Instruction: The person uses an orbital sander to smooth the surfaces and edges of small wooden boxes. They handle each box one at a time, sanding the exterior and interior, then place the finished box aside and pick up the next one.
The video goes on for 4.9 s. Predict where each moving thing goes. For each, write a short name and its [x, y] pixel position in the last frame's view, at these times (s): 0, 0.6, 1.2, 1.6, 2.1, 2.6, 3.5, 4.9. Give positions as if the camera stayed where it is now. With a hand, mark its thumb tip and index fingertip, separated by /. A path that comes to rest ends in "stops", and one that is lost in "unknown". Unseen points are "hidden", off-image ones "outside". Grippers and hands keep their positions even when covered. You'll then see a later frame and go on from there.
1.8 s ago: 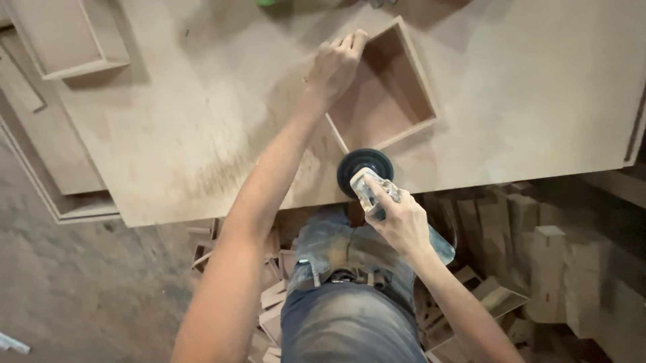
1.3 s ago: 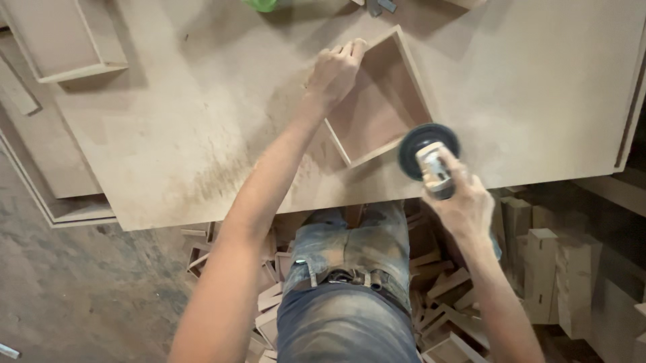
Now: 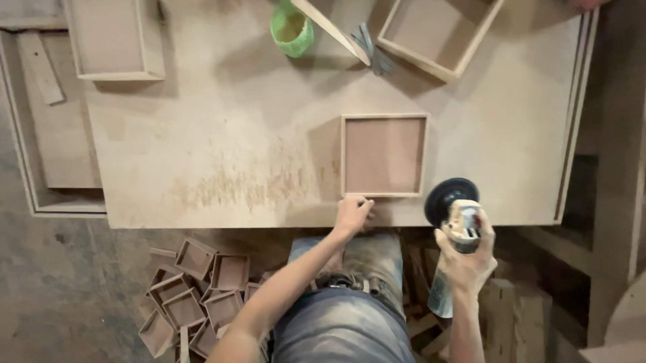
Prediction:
handheld sander with black disc: [458, 215] [354, 130] [442, 132] [452, 205] [450, 167] [375, 100] [463, 163] [411, 127]
small square wooden box: [384, 155] [391, 151] [385, 151] [397, 145] [394, 127] [395, 126] [394, 127] [386, 154]
left hand: [368, 199]/[367, 201] [351, 185]/[344, 192] [351, 182]/[343, 193] [365, 146]/[353, 122] [356, 152]/[347, 152] [351, 154]/[343, 159] [352, 148]/[340, 142] [349, 166]/[342, 175]
right hand: [439, 229]/[481, 209] [350, 156]/[355, 114] [427, 153]/[455, 116] [434, 218]/[470, 197] [432, 182]/[466, 154] [368, 123]/[383, 78] [445, 178]/[480, 151] [401, 149]/[421, 109]

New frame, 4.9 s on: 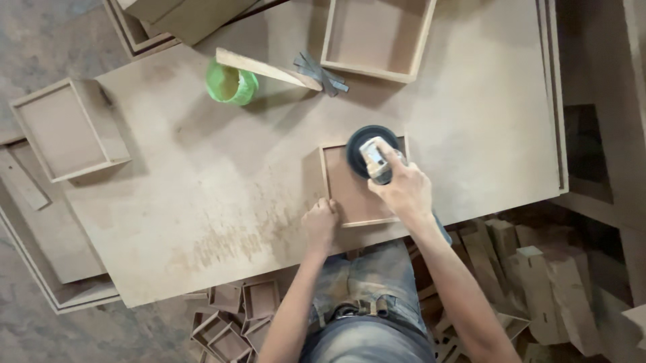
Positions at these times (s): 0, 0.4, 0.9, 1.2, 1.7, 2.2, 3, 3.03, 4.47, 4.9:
handheld sander with black disc: [374, 158] [419, 166] [418, 236] [453, 263] [497, 266] [546, 284] [531, 279] [533, 276] [490, 263] [510, 224]
small square wooden box: [361, 183] [365, 178] [368, 173] [369, 175] [369, 200] [407, 202] outside outside hidden hidden
small square wooden box: hidden hidden hidden hidden [273, 152] [273, 152] [273, 152] [273, 152] [251, 274] [320, 274]
left hand: [331, 199]/[327, 207] [330, 195]/[327, 204] [331, 189]/[327, 198] [343, 201]/[331, 194] [362, 222]/[358, 214] [385, 187]/[371, 166] [515, 91]/[504, 99] [466, 96]/[459, 103] [286, 160]/[274, 117] [326, 207]/[320, 172]
right hand: [370, 182]/[380, 139] [409, 189]/[429, 149] [409, 258]/[427, 222] [435, 280]/[468, 254] [475, 277]/[520, 260] [523, 291]/[573, 282] [505, 288]/[547, 279] [507, 284]/[551, 274] [467, 247]/[514, 245] [480, 240]/[547, 214]

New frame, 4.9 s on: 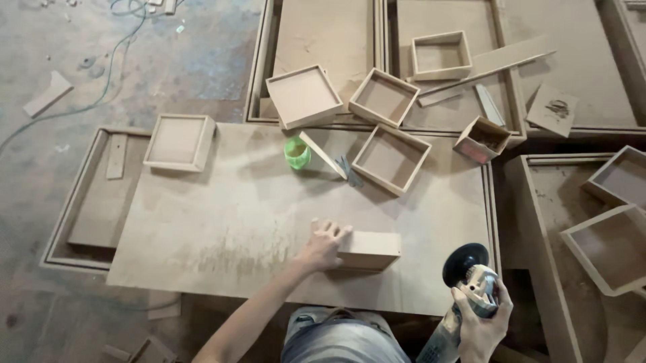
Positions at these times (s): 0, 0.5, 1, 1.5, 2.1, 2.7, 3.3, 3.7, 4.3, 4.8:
handheld sander with black disc: [475, 282] [446, 255] [403, 250] [352, 224] [372, 219] [362, 211] [388, 225] [349, 225] [387, 234] [374, 237]
small square wooden box: [363, 250] [350, 224] [355, 220] [354, 206] [351, 203] [354, 206] [353, 203] [366, 200] [378, 201] [377, 199]
left hand: [335, 264]/[344, 232] [330, 241]/[332, 218] [339, 237]/[339, 227] [344, 232]/[341, 221] [343, 234]/[340, 222] [343, 237]/[341, 217] [344, 236]/[340, 222] [337, 234]/[338, 223] [344, 238]/[341, 231] [343, 239]/[341, 229]
right hand: [456, 290]/[496, 281] [431, 264]/[467, 248] [390, 262]/[422, 242] [349, 246]/[359, 209] [364, 240]/[379, 206] [354, 231]/[365, 196] [378, 246]/[392, 213] [348, 247]/[354, 212] [377, 252]/[398, 222] [365, 256]/[383, 227]

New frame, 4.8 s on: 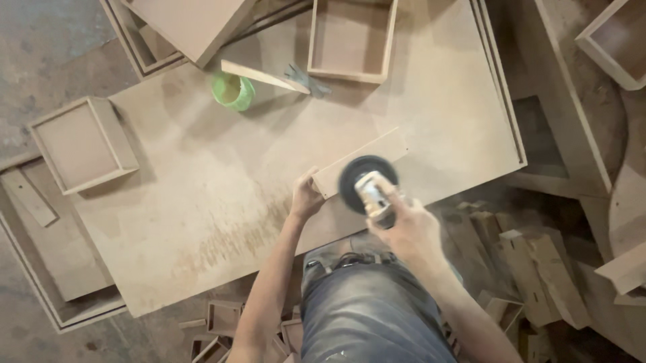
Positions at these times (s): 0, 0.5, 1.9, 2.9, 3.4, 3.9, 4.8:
handheld sander with black disc: [372, 193] [460, 178] [410, 212] [334, 199] [470, 193] [437, 206] [298, 205]
small square wooden box: [358, 163] [348, 165] [345, 157] [348, 161] [344, 168] [330, 181] [339, 168]
left hand: [336, 186]/[328, 174] [320, 189]/[312, 178] [305, 171]/[304, 166] [310, 184]/[308, 171] [306, 191]/[303, 180] [314, 203]/[311, 178] [295, 189]/[293, 178]
right hand: [371, 219]/[378, 175] [445, 201]/[477, 163] [402, 235]/[426, 194] [339, 225]/[331, 178] [448, 212]/[489, 177] [421, 229]/[456, 192] [309, 233]/[295, 190]

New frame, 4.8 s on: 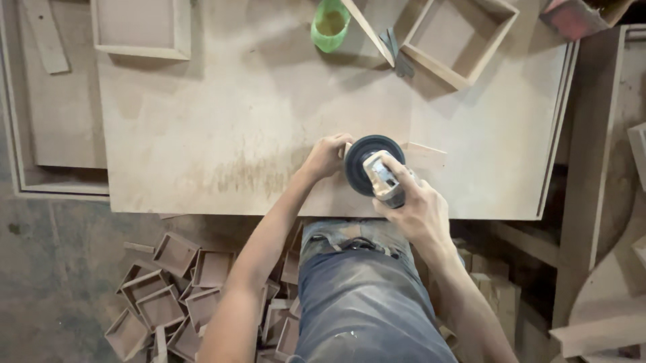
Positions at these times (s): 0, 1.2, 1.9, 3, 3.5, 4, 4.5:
handheld sander with black disc: [381, 172] [446, 182] [534, 253] [396, 177] [483, 202] [515, 256] [480, 203]
small square wooden box: [402, 157] [384, 155] [405, 168] [400, 157] [405, 162] [392, 160] [385, 150]
left hand: [349, 160]/[353, 148] [348, 159]/[347, 150] [382, 181]/[390, 166] [373, 162]/[380, 146] [369, 166]/[375, 144] [365, 144]/[360, 143] [352, 145]/[333, 136]
right hand: [377, 202]/[386, 157] [433, 208]/[460, 166] [506, 261]/[561, 249] [389, 203]/[404, 158] [467, 224]/[502, 188] [492, 262]/[537, 252] [461, 219]/[499, 194]

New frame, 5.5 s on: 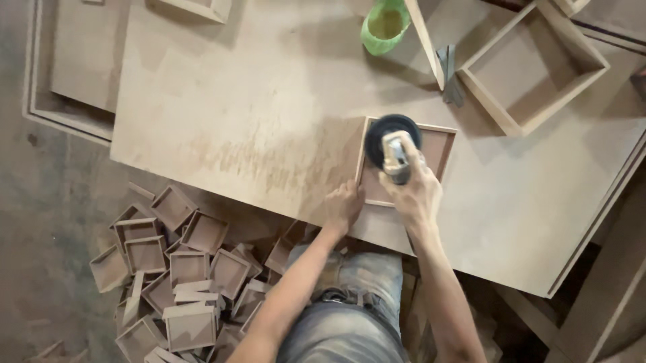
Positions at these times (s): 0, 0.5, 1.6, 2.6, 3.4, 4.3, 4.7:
handheld sander with black disc: [395, 150] [406, 138] [466, 249] [461, 172] [478, 258] [402, 155] [458, 172]
small square wooden box: [406, 165] [405, 166] [407, 165] [403, 185] [410, 180] [405, 184] [395, 185]
left hand: [360, 186]/[352, 189] [362, 189]/[355, 192] [379, 130]/[380, 128] [370, 192]/[359, 195] [405, 141]/[399, 137] [361, 195]/[353, 200] [358, 194]/[350, 200]
right hand: [382, 174]/[404, 134] [393, 162]/[416, 123] [445, 256]/[486, 243] [445, 188]/[478, 158] [457, 266]/[496, 256] [392, 177]/[408, 140] [442, 188]/[472, 157]

